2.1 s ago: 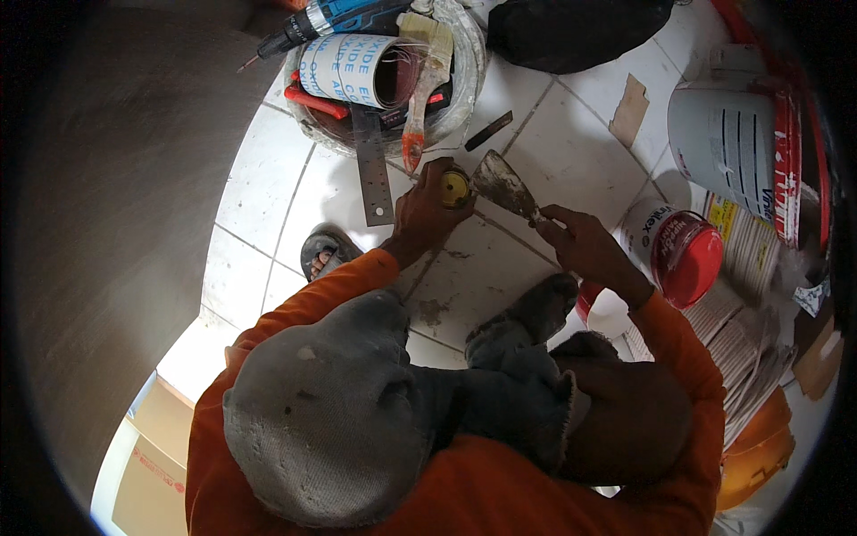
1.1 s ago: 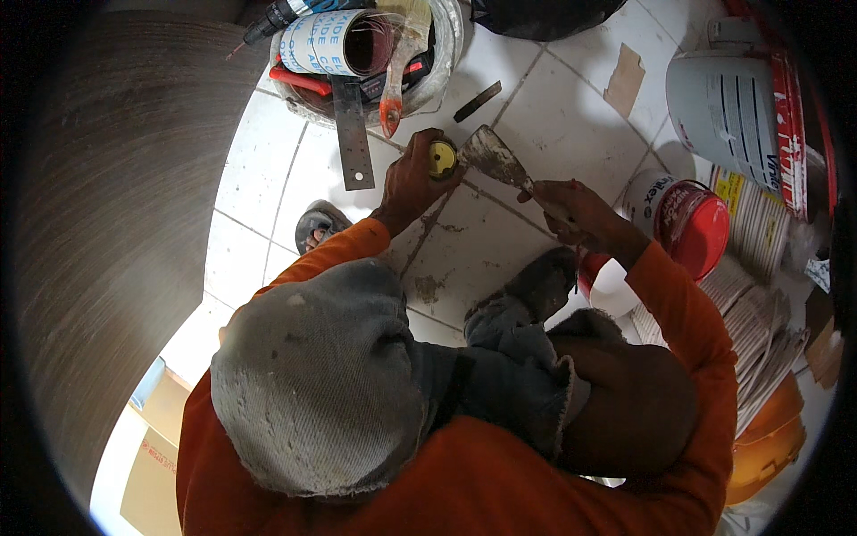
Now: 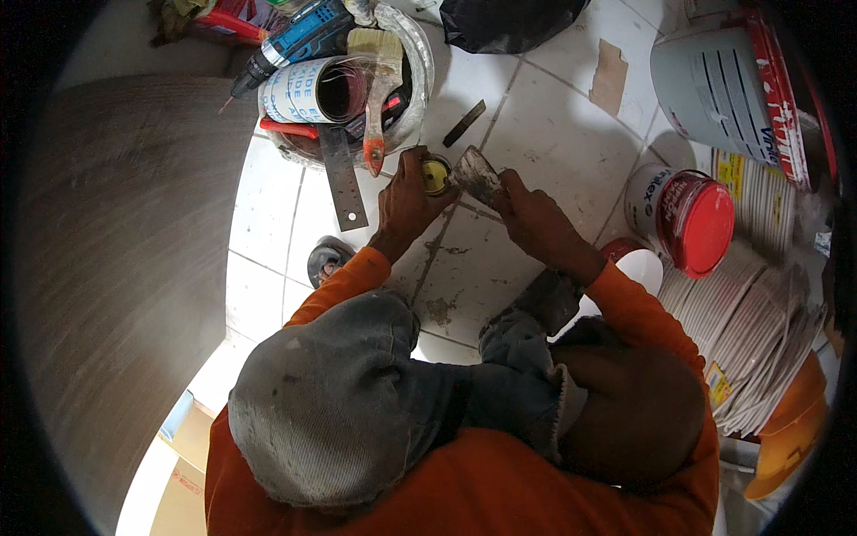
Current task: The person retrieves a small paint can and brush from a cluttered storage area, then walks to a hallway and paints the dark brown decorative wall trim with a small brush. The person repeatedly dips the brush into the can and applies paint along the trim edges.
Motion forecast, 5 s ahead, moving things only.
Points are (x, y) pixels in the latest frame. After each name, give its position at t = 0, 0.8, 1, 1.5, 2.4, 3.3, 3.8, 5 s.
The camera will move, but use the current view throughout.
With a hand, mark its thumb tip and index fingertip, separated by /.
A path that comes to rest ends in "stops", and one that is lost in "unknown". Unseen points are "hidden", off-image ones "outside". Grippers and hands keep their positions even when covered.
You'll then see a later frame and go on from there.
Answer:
round yellow can lid: (434, 174) (437, 177) (439, 177) (436, 172) (409, 167) (398, 163) hidden hidden
putty knife with wooden handle: (487, 186) (492, 192) (498, 195) (496, 222) (482, 167) (483, 164) (477, 157) (488, 137)
thin red-handled paintbrush: hidden hidden hidden (504, 254) hidden hidden hidden (553, 175)
left hand: (455, 189)/(422, 151) (454, 192)/(433, 153) (454, 194)/(433, 153) (455, 190)/(428, 151) (417, 177)/(418, 152) (374, 164)/(391, 161) (341, 169)/(356, 164) (453, 197)/(430, 143)
right hand: (501, 208)/(507, 188) (476, 188)/(484, 192) (478, 186)/(480, 195) (475, 184)/(476, 203) (453, 170)/(470, 144) (456, 172)/(469, 152) (455, 166)/(466, 145) (548, 111)/(539, 104)

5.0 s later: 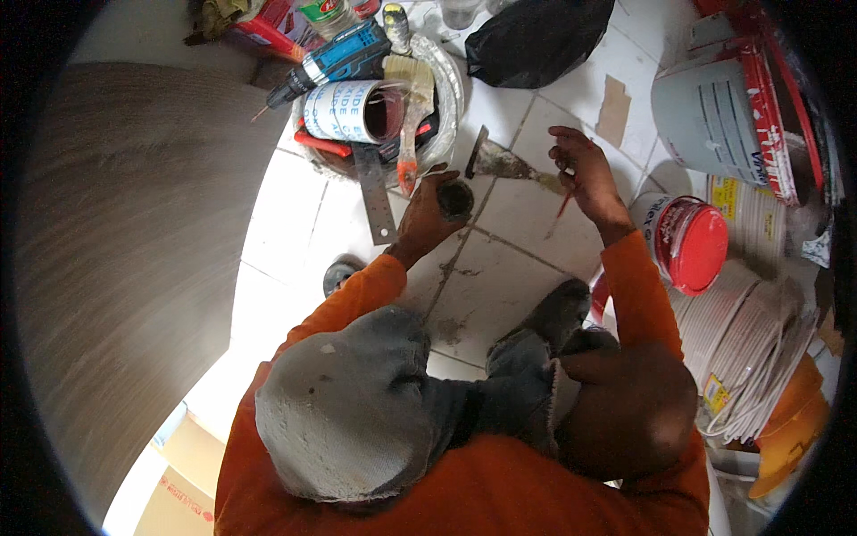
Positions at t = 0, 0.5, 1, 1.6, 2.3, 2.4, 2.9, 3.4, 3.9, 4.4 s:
small paint can: (455, 200) (358, 261) outside outside outside outside (128, 514) hidden hidden hidden
thin red-handled paintbrush: (564, 205) (680, 205) (320, 509) (147, 535) (129, 507) (117, 501) (70, 382) (52, 318) (45, 268) (44, 259)
left hand: (471, 223)/(451, 171) (387, 279)/(360, 236) outside/(152, 508) outside outside outside (128, 505)/(132, 507) (65, 425)/(62, 418) unknown
right hand: (562, 145)/(553, 139) (758, 152)/(732, 128) (648, 492)/(607, 478) (133, 534)/(133, 525) (128, 510)/(130, 505) (116, 503)/(117, 498) (77, 393)/(79, 389) (101, 344)/(101, 339) (48, 277)/(49, 275) (45, 263)/(46, 261)

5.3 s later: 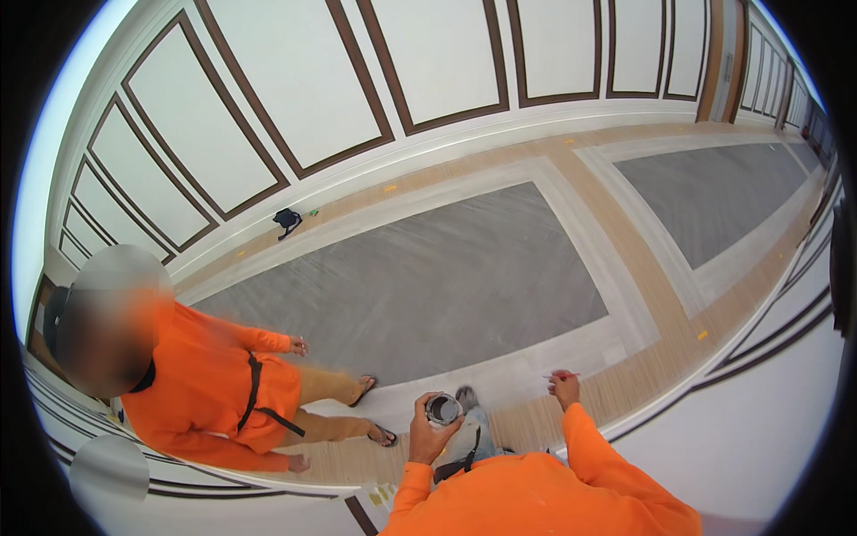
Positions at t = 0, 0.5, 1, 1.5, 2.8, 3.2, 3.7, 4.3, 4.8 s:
small paint can: (442, 410) (439, 271) (445, 202) (412, 166) (406, 140) (407, 163) (414, 165) (421, 166) (428, 157)
thin red-handled paintbrush: (562, 375) (590, 379) (585, 275) (501, 173) (445, 133) (427, 133) (412, 143) (423, 130) (432, 132)
left hand: (463, 417)/(437, 396) (452, 281)/(435, 262) (451, 208)/(435, 197) (423, 169)/(408, 161) (414, 141)/(401, 138) (415, 165)/(403, 161) (421, 170)/(410, 163) (428, 168)/(418, 163) (434, 161)/(426, 153)
right hand: (553, 379)/(553, 374) (582, 379)/(584, 376) (566, 277)/(567, 277) (496, 171)/(493, 171) (441, 135)/(440, 138) (421, 138)/(419, 136) (403, 149)/(403, 146) (422, 133)/(420, 132) (431, 137)/(430, 135)

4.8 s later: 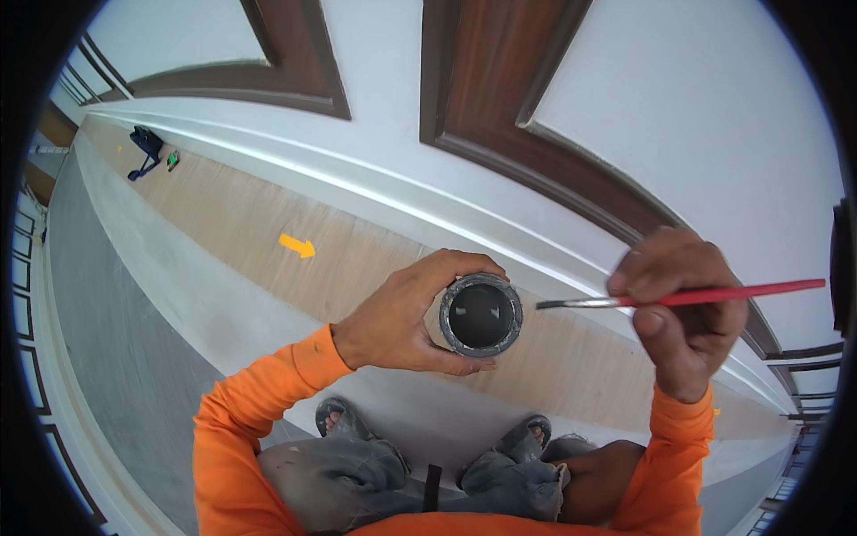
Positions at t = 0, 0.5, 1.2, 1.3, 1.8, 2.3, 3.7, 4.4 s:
small paint can: (479, 315) (467, 340) (476, 341) (479, 340) (482, 338) (482, 325) (429, 228) (392, 258)
thin red-handled paintbrush: (683, 297) (597, 318) (608, 305) (596, 313) (622, 284) (588, 253) (707, 149) (638, 202)
left hand: (479, 368)/(495, 274) (468, 389)/(483, 302) (477, 385)/(492, 298) (482, 387)/(494, 298) (487, 387)/(497, 297) (486, 379)/(495, 285) (461, 285)/(435, 185) (417, 305)/(393, 215)
right hand: (626, 313)/(643, 291) (510, 352)/(512, 339) (524, 347)/(527, 333) (519, 348)/(522, 334) (540, 332)/(552, 310) (533, 296)/(543, 284) (717, 173)/(717, 141) (582, 156)/(592, 155)

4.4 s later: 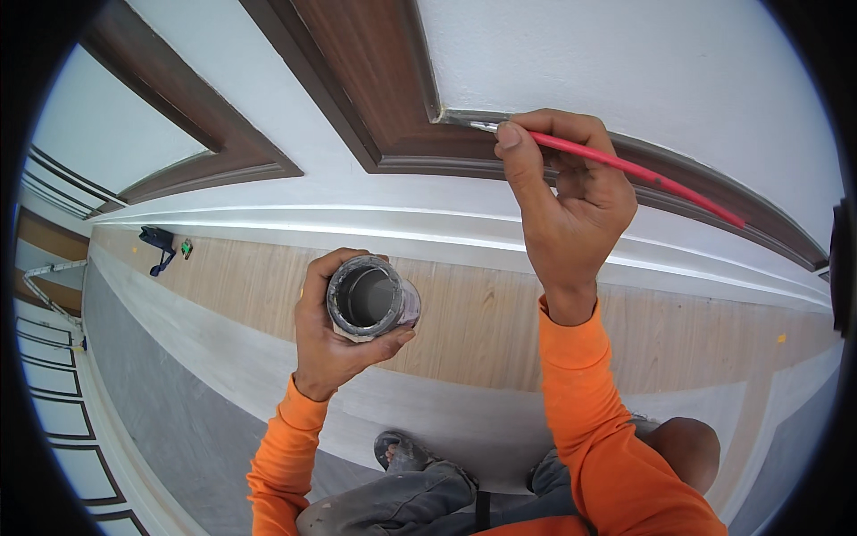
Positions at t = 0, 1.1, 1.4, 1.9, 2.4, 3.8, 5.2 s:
thin red-handled paintbrush: (596, 155) (583, 150) (585, 148) (587, 136) (586, 124) (581, 171) (572, 174)
right hand: (509, 130)/(520, 124) (491, 126)/(501, 123) (491, 124)/(501, 124) (492, 117)/(502, 120) (490, 112)/(498, 113) (479, 138)/(490, 136) (507, 136)/(514, 129)

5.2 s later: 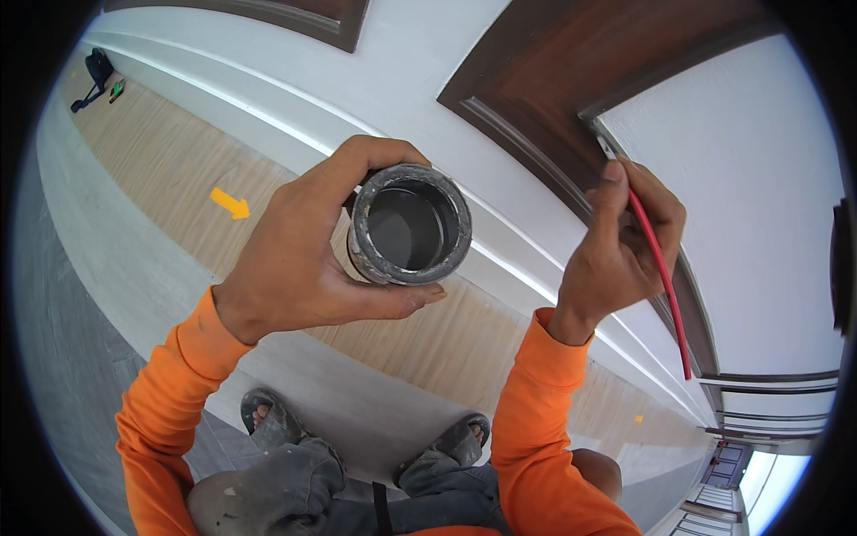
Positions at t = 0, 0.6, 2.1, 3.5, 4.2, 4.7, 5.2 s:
small paint can: (408, 226) (407, 233) (420, 239) (427, 244) (429, 244) (445, 249) (467, 266)
thin red-handled paintbrush: (648, 233) (651, 253) (705, 186) (709, 173) (699, 200) (710, 239) (641, 273)
left hand: (421, 300)/(421, 167) (416, 307)/(416, 174) (437, 308)/(433, 182) (441, 315)/(441, 187) (439, 318)/(444, 183) (450, 322)/(462, 190) (465, 327)/(485, 208)
right hand: (613, 172)/(626, 173) (609, 175)/(624, 178) (647, 139)/(648, 154) (642, 133)/(646, 147) (634, 153)/(640, 161) (665, 200)/(674, 201) (544, 279)/(564, 266)

